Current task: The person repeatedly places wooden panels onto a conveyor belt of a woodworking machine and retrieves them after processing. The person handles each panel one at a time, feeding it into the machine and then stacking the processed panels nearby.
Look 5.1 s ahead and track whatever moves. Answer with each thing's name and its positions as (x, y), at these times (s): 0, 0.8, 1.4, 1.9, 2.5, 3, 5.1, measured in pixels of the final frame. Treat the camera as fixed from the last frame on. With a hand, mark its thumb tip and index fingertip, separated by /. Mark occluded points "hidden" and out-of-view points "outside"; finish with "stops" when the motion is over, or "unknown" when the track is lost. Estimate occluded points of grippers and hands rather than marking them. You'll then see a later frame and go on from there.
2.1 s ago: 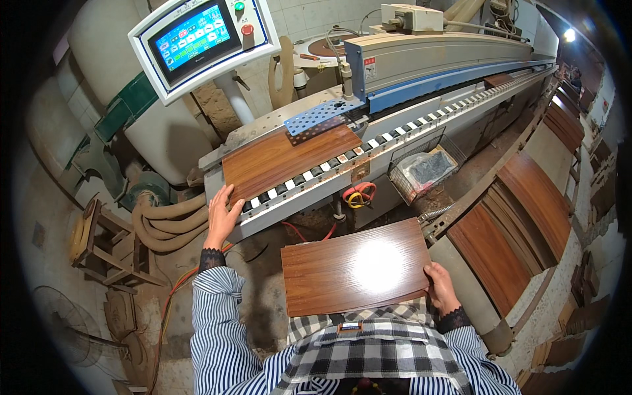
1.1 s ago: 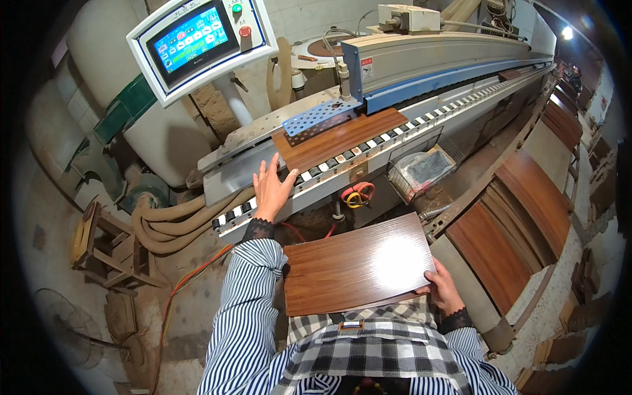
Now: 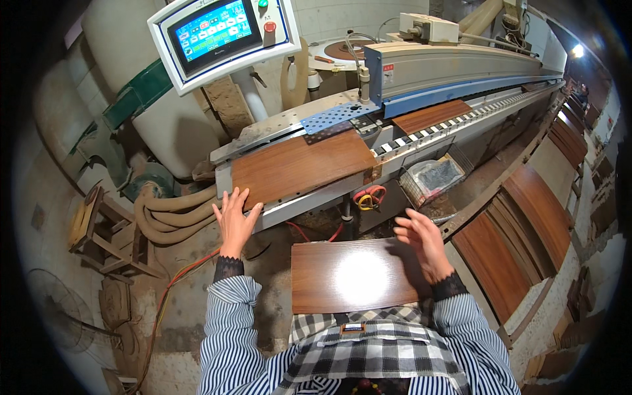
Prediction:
brown wood-grain panel: (301, 166) (306, 157) (308, 156) (309, 156) (312, 154) (324, 151) (465, 104)
brown wood-grain panel: (357, 276) (362, 273) (361, 270) (360, 270) (360, 270) (359, 270) (305, 157)
left hand: (260, 206)/(246, 191) (266, 194)/(246, 177) unknown
right hand: (416, 221)/(408, 212) (430, 272)/(434, 274) (431, 269)/(425, 267) (429, 271)/(424, 269) (429, 271)/(423, 269) (428, 273)/(423, 270) (424, 277)/(431, 272)

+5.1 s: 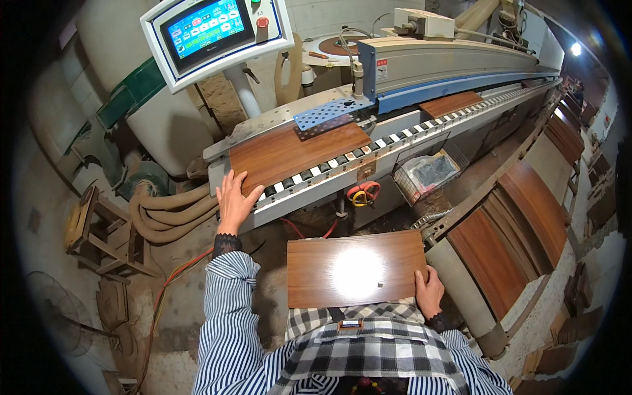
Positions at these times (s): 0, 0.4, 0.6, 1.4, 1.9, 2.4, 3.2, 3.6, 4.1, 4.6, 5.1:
brown wood-grain panel: (298, 154) (295, 154) (294, 155) (312, 153) (300, 152) (302, 148) (517, 89) stops
brown wood-grain panel: (357, 270) (359, 265) (357, 267) (358, 251) (359, 270) (359, 271) (363, 260) (323, 197) (301, 161) (309, 149) (310, 149)
left hand: (261, 189)/(244, 174) (261, 190)/(242, 174) (262, 189)/(242, 174) (260, 189)/(241, 174) (257, 192)/(240, 176) (255, 192)/(245, 178) (276, 177)/(263, 158) (268, 241)/(256, 212) (263, 196)/(250, 178) (254, 183)/(245, 168) (254, 184)/(245, 168)
right hand: (420, 273)/(427, 268) (427, 265)/(424, 268) (425, 266)/(421, 269) (424, 237)/(418, 244) (425, 271)/(421, 263) (424, 275)/(420, 272) (434, 277)/(428, 262) (406, 211)/(398, 195) (431, 235)/(423, 230) (504, 312)/(508, 313) (496, 314)/(500, 316)

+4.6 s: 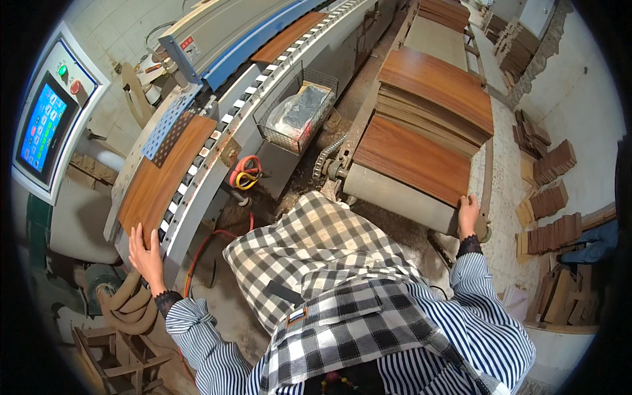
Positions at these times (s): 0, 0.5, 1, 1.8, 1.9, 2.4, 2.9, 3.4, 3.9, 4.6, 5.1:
brown wood-grain panel: (164, 176) (164, 174) (151, 185) (130, 212) (127, 215) (126, 210) (127, 207) (153, 169) (163, 46) stops
brown wood-grain panel: (413, 160) (408, 162) (398, 167) (305, 206) (289, 223) (287, 242) (291, 243) (306, 231) (253, 195) (155, 197) (157, 190)
brown wood-grain panel: hidden hidden hidden hidden hidden hidden hidden (281, 258) (281, 258) (285, 245) (285, 242)
right hand: (464, 195)/(469, 193) (458, 201)/(463, 200) (438, 203)/(436, 210) (399, 192)/(388, 189) (375, 192)/(365, 192) (353, 203)/(355, 191) (358, 203)/(363, 205) (383, 197)/(373, 187) (350, 168)/(339, 153) (333, 177)/(329, 166) (346, 206)/(347, 202)

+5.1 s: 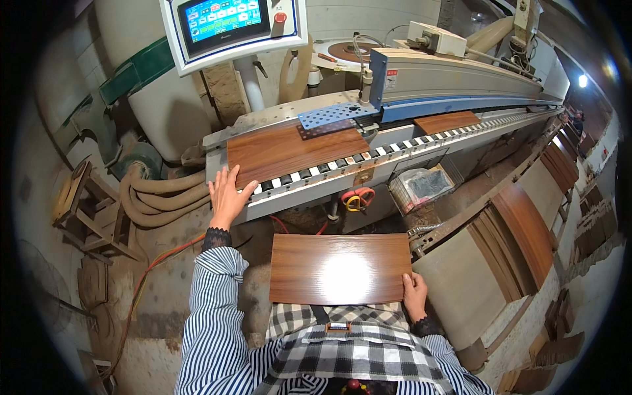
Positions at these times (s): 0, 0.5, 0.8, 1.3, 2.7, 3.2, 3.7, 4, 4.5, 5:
brown wood-grain panel: (296, 153) (294, 150) (295, 151) (299, 151) (332, 145) (487, 113) stops
brown wood-grain panel: (341, 269) (348, 274) (351, 272) (348, 272) (347, 273) (353, 266) (314, 189) (297, 165) (300, 154) (300, 155)
left hand: (255, 184)/(235, 167) (255, 185)/(236, 168) (255, 185)/(235, 168) (247, 186)/(235, 169) (278, 175)/(266, 161) (287, 171)/(281, 156) (256, 228)/(247, 201) (250, 200)/(238, 182) (260, 181)/(242, 165) (257, 184)/(239, 166)
right hand: (405, 276)/(406, 274) (417, 273)/(416, 280) (425, 273)/(424, 277) (418, 277)/(413, 276) (415, 280)/(412, 278) (425, 282)/(418, 268) (393, 207)/(384, 195) (404, 218)/(398, 208) (416, 280)/(413, 286) (416, 277)/(408, 283)

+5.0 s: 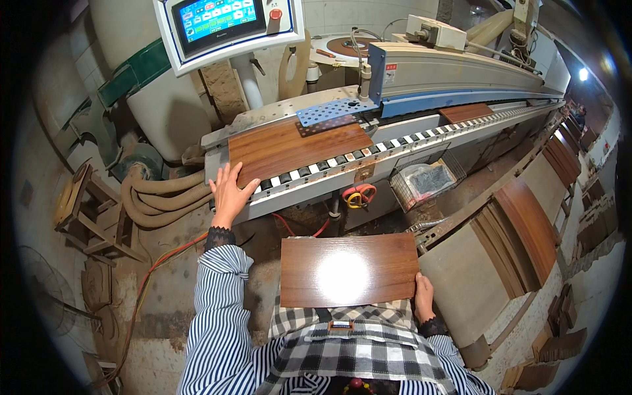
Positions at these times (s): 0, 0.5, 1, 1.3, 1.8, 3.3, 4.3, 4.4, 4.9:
brown wood-grain panel: (299, 152) (300, 152) (300, 151) (301, 150) (303, 151) (466, 115) stops
brown wood-grain panel: (349, 271) (349, 270) (349, 270) (349, 270) (349, 271) (338, 196) (299, 150) stops
right hand: (419, 274)/(411, 280) (418, 275)/(410, 281) (417, 276)/(410, 281) (418, 276)/(410, 281) (418, 276)/(409, 281) (416, 226)/(407, 215) (390, 224)/(395, 224) (386, 231)/(389, 223) (367, 258)/(371, 257)

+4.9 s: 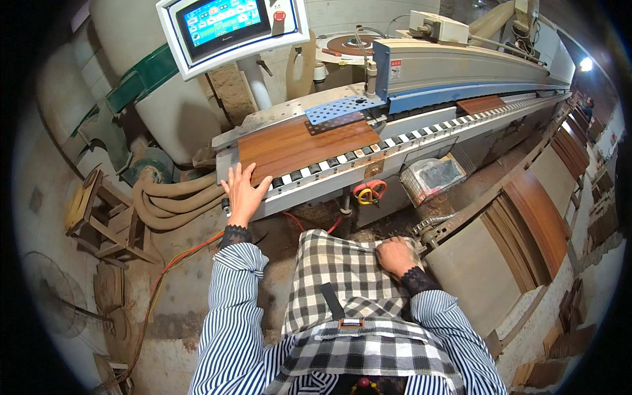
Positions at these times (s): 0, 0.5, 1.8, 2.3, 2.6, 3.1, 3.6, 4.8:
brown wood-grain panel: (307, 146) (309, 149) (314, 146) (346, 137) (499, 111) stops
stack of brown wood-grain panels: (537, 218) (537, 218) (537, 218) (537, 218) (537, 218) (521, 231) (526, 226) (496, 254)
left hand: (269, 180)/(251, 165) (266, 181)/(249, 166) (266, 179)/(251, 165) (302, 164)/(286, 151) (385, 171)/(385, 157) (468, 226)/(462, 214) (475, 231)/(474, 213) (428, 256)/(434, 240)
right hand: (378, 254)/(382, 252) (361, 270)/(366, 261) (386, 280)/(389, 264) (407, 282)/(408, 269) (499, 300)/(496, 296) (522, 306)/(522, 306) (511, 324)/(513, 326) (487, 345)/(482, 340)

